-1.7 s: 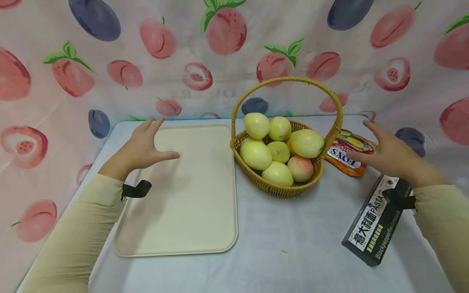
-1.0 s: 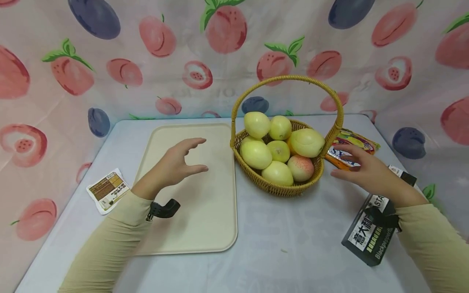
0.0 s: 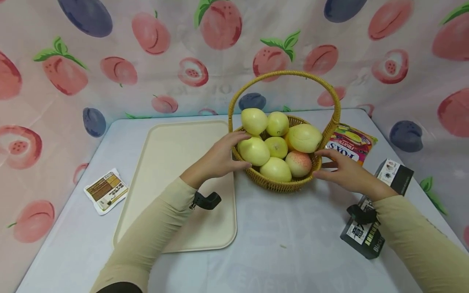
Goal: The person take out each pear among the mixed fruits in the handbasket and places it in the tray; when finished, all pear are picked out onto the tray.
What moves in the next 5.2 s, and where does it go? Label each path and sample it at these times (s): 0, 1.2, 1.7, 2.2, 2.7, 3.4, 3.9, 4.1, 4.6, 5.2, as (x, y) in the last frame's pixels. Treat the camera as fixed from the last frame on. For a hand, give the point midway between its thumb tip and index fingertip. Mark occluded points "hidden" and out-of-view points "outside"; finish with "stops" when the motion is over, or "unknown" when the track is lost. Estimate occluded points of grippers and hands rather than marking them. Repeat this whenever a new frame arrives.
pale yellow pear: (254, 151) (255, 153) (259, 151) (264, 149) (252, 149) (218, 150) (187, 144) (176, 141) (155, 137) (149, 129)
left hand: (252, 150) (260, 150) (263, 146) (267, 145) (256, 145) (219, 148) (188, 142) (177, 140) (155, 136) (151, 126)

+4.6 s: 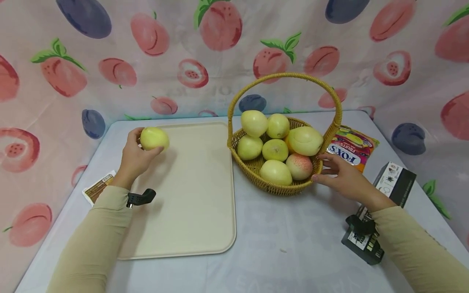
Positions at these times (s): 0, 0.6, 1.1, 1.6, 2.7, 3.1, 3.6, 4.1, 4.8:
pale yellow pear: (154, 139) (149, 131) (150, 131) (151, 132) (152, 129) stops
left hand: (155, 138) (150, 128) (151, 127) (152, 129) (150, 125) (151, 123) (151, 123) (148, 120) (168, 125)

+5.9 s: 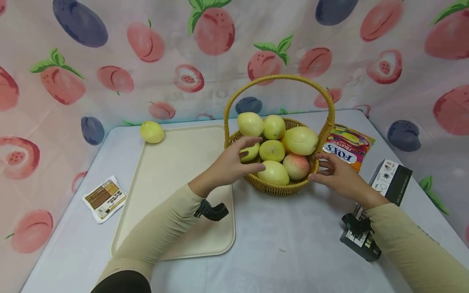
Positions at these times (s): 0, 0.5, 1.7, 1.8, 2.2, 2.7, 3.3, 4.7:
pale yellow pear: (301, 140) (301, 140) (302, 141) (302, 141) (302, 140) (302, 141) (301, 139) (252, 150)
left hand: (264, 151) (285, 136) (298, 135) (297, 135) (300, 136) (307, 140) (306, 136) (256, 146)

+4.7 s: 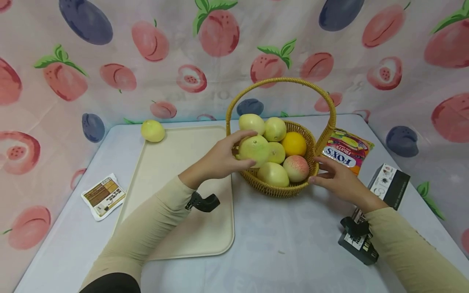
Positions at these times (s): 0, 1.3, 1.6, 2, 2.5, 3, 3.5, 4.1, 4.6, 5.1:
pale yellow pear: (254, 151) (197, 152) (196, 151) (194, 143) (194, 137) (193, 132) (194, 130) stops
left hand: (258, 147) (200, 147) (199, 145) (196, 137) (195, 131) (195, 126) (194, 123) (194, 121) (194, 121) (191, 117)

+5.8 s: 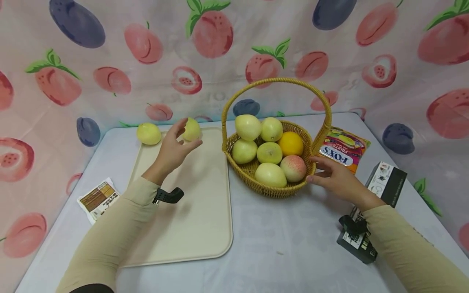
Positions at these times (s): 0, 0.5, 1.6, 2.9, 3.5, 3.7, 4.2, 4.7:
left hand: (196, 129) (213, 146) (264, 156) (276, 163) (277, 170) stops

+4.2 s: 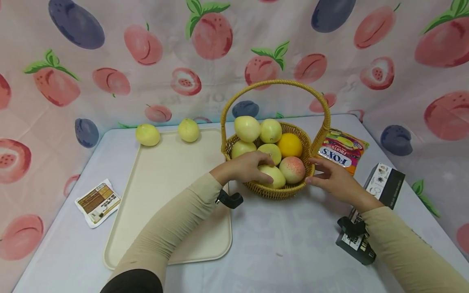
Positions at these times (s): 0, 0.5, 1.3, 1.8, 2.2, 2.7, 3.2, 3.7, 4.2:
pale yellow pear: (270, 177) (270, 177) (270, 176) (270, 177) (270, 177) (271, 177) (271, 176) (269, 172) (256, 167)
left hand: (274, 173) (274, 171) (274, 171) (274, 171) (274, 173) (278, 171) (279, 173) (276, 167) (259, 163)

